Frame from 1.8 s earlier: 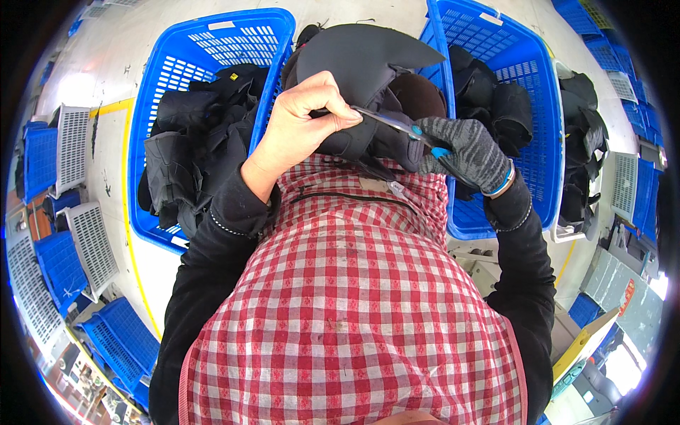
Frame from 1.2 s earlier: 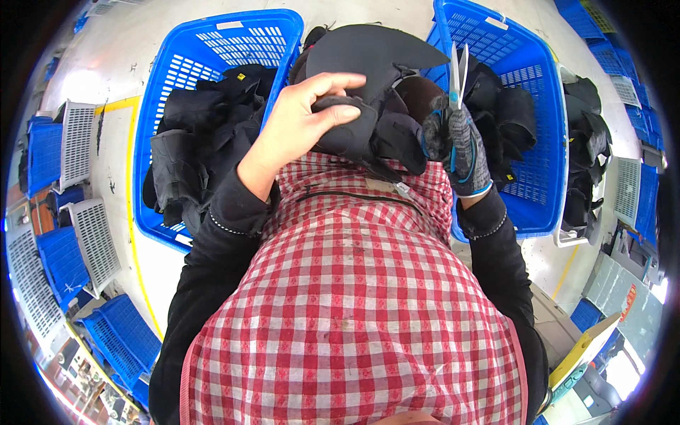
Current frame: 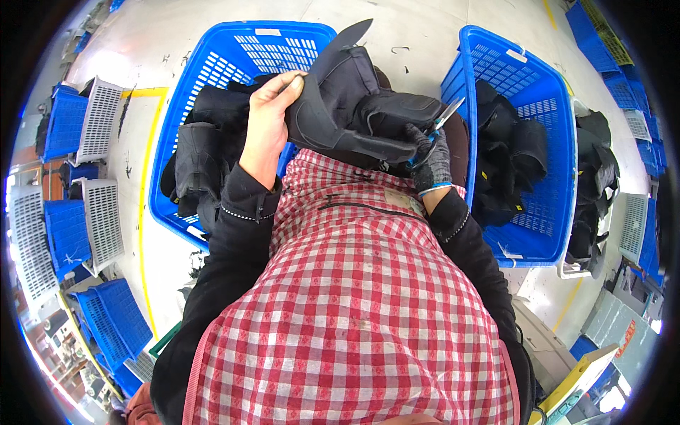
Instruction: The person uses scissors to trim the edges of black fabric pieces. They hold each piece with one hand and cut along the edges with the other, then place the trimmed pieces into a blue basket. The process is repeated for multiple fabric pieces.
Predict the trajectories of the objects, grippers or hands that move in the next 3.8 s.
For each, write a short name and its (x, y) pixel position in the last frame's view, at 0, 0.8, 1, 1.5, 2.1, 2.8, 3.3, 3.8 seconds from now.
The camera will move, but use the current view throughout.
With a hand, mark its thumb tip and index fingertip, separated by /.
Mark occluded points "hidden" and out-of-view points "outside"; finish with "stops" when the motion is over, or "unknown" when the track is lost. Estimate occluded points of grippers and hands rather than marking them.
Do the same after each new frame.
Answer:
blue-handled scissors: (435, 130) (558, 225) (530, 173) (486, 121) (460, 136) (469, 138) (464, 125) (469, 114)
black fabric shoe upper: (356, 106) (505, 155) stops
black fabric shoe upper: (198, 159) (195, 159) (205, 171) (388, 78) (406, 76) (412, 80) (408, 90) (394, 58)
left hand: (298, 83)/(305, 75) (202, 140)/(194, 130) (214, 142)/(201, 127) (294, 43)/(322, 40) (329, 32)/(361, 31) (422, 104)/(436, 91) (391, 112)/(395, 107) (413, 124)/(406, 113)
right hand: (409, 125)/(417, 118) (539, 210)/(540, 203) (514, 171)/(517, 162) (470, 127)/(465, 114) (440, 150)/(438, 129) (426, 147)/(455, 125) (421, 135)/(440, 120) (437, 131)/(442, 109)

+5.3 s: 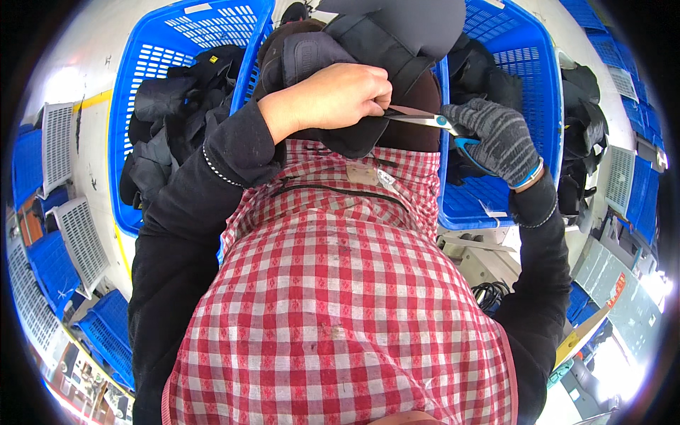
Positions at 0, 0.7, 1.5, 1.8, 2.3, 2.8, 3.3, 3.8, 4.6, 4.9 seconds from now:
blue-handled scissors: (441, 121) (425, 115) (460, 103) (543, 43) (396, 51) (420, 46) (411, 59) (409, 59) (513, 41) (564, 43)
black fabric shoe upper: (367, 64) (364, 67) (358, 75) (365, 121) (389, 153) (374, 135) (383, 132) (390, 130) (375, 121) (316, 27)
left hand: (378, 112)/(375, 106) (378, 107)/(377, 102) (307, 114)/(286, 69) (310, 60)/(325, 39) (386, 110)/(395, 91) (348, 77)/(348, 58) (365, 61)/(364, 55) (363, 54)/(365, 52) (337, 48)/(333, 23) (240, 15)/(222, 2)
right hand: (456, 135)/(446, 109) (453, 124)/(434, 108) (449, 127)/(450, 105) (506, 61)/(503, 39) (405, 115)/(392, 89) (432, 87)/(426, 59) (469, 59)/(451, 41) (451, 55)/(454, 42) (467, 73)/(454, 49) (531, 58)/(534, 37)

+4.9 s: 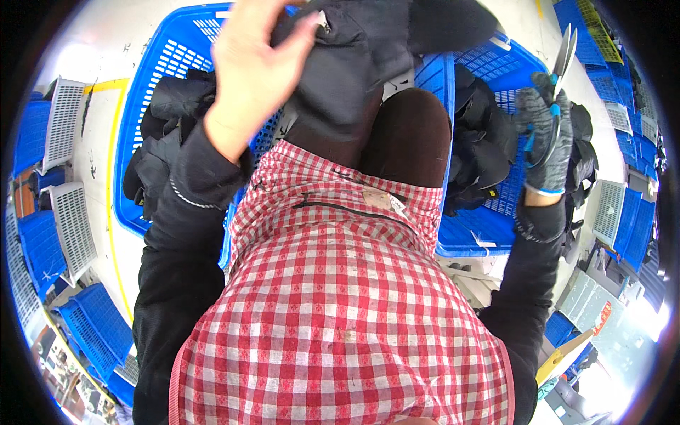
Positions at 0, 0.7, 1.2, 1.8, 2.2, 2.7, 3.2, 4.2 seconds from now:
blue-handled scissors: (555, 83) (414, 150) (407, 158) (407, 155) (408, 154) (475, 95) (501, 148) (426, 160)
black fabric shoe upper: (361, 53) (371, 104) (375, 103) (377, 106) (374, 101) (375, 109) (381, 120) (391, 126)
left hand: (300, 28)/(288, 12) (375, 129)/(365, 51) (385, 126)/(382, 52) (390, 128)/(388, 54) (378, 92)/(357, 31) (400, 87)/(415, 50) (340, 96)/(377, 71) (374, 125)/(405, 81)
right hand: (527, 96)/(531, 78) (398, 175)/(397, 150) (395, 177)/(391, 153) (395, 178)/(400, 152) (398, 179)/(402, 154) (449, 118)/(465, 98) (474, 160)/(495, 144) (433, 179)/(416, 167)

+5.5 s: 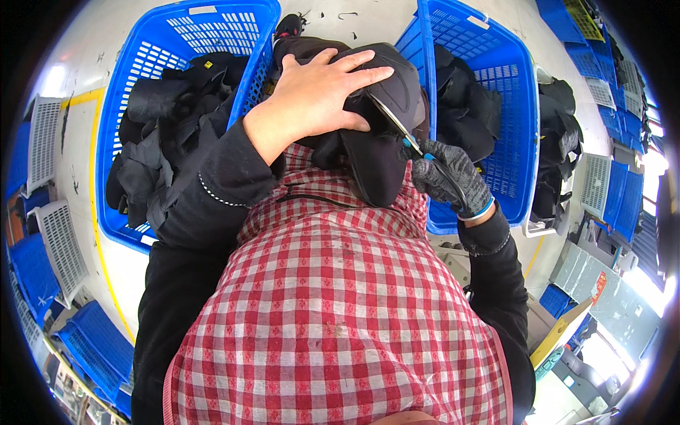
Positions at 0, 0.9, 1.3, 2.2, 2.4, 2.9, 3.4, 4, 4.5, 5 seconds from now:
blue-handled scissors: (409, 139) (411, 138) (403, 141) (393, 144) (392, 145) (390, 141) (434, 150) (393, 153) (404, 139) (404, 137)
left hand: (356, 119)/(386, 72) (358, 106)/(380, 70) (329, 104)/(356, 91) (330, 102)/(357, 88) (329, 102)/(356, 89) (327, 93)/(349, 87) (335, 97)/(357, 83) (344, 106)/(360, 76) (352, 110)/(367, 79) (347, 101)/(360, 80)
right hand: (412, 168)/(404, 152) (414, 162)/(403, 157) (403, 172)/(397, 158) (401, 164)/(385, 166) (404, 162)/(386, 169) (391, 168)/(387, 154) (416, 180)/(416, 148) (388, 186)/(396, 149) (404, 165)/(398, 156) (406, 163)/(403, 153)

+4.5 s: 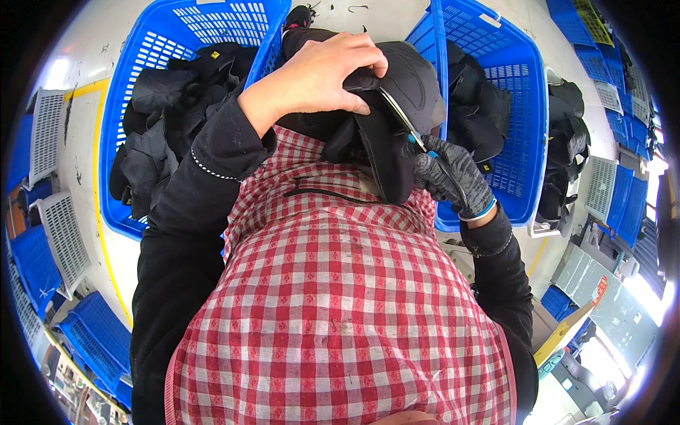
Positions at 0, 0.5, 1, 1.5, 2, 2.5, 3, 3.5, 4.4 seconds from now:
blue-handled scissors: (413, 134) (413, 132) (405, 131) (403, 129) (414, 145) (451, 20) (411, 82) (407, 126) (374, 137)
black fabric shoe upper: (385, 112) (386, 112) (387, 111) (386, 110) (387, 109) (398, 93) (347, 77) (348, 78) (352, 80)
left hand: (362, 103)/(377, 73) (356, 95)/(370, 74) (350, 92)/(367, 76) (347, 90)/(362, 78) (346, 88)/(361, 73) (397, 42)/outside (336, 96)/(346, 58) (357, 73)/(358, 58) (349, 102)/(348, 82)
right hand: (413, 161)/(406, 151) (414, 159)/(411, 148) (406, 154)/(403, 145) (404, 156)/(404, 139) (413, 176)/(419, 143) (428, 68)/(428, 25) (391, 125)/(398, 80) (395, 155)/(386, 139) (357, 173)/(372, 139)

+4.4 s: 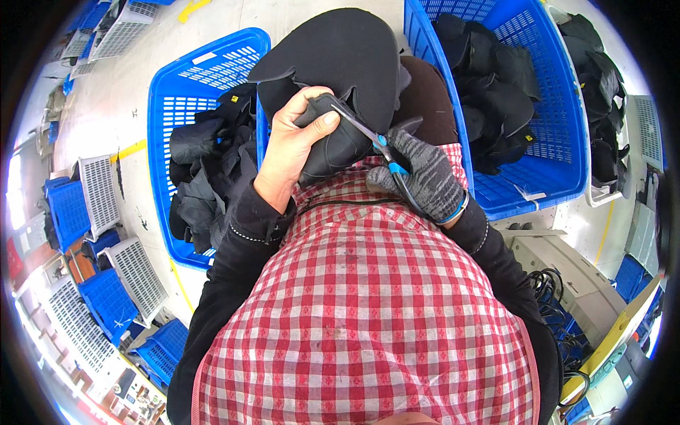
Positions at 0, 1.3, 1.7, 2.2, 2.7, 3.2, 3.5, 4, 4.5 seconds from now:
blue-handled scissors: (379, 141) (379, 141) (381, 139) (438, 127) (416, 138) (419, 140) (425, 143) (434, 135) (431, 135)
black fabric shoe upper: (335, 96) (335, 91) (338, 92) (343, 95) (359, 97) (360, 98) stops
left hand: (338, 117)/(334, 98) (342, 124)/(337, 104) (350, 128)/(345, 107) (358, 100)/(359, 86) (381, 106)/(385, 94) (375, 113)/(380, 100) (371, 120)/(375, 108) (370, 124)/(373, 113) (364, 115)/(368, 94)
right hand: (370, 181)/(380, 143) (371, 179)/(383, 145) (371, 180)/(387, 150) (421, 164)/(408, 132) (414, 165)/(400, 148) (422, 166)/(407, 157) (428, 173)/(420, 158) (437, 172)/(435, 138) (436, 174)/(432, 137)

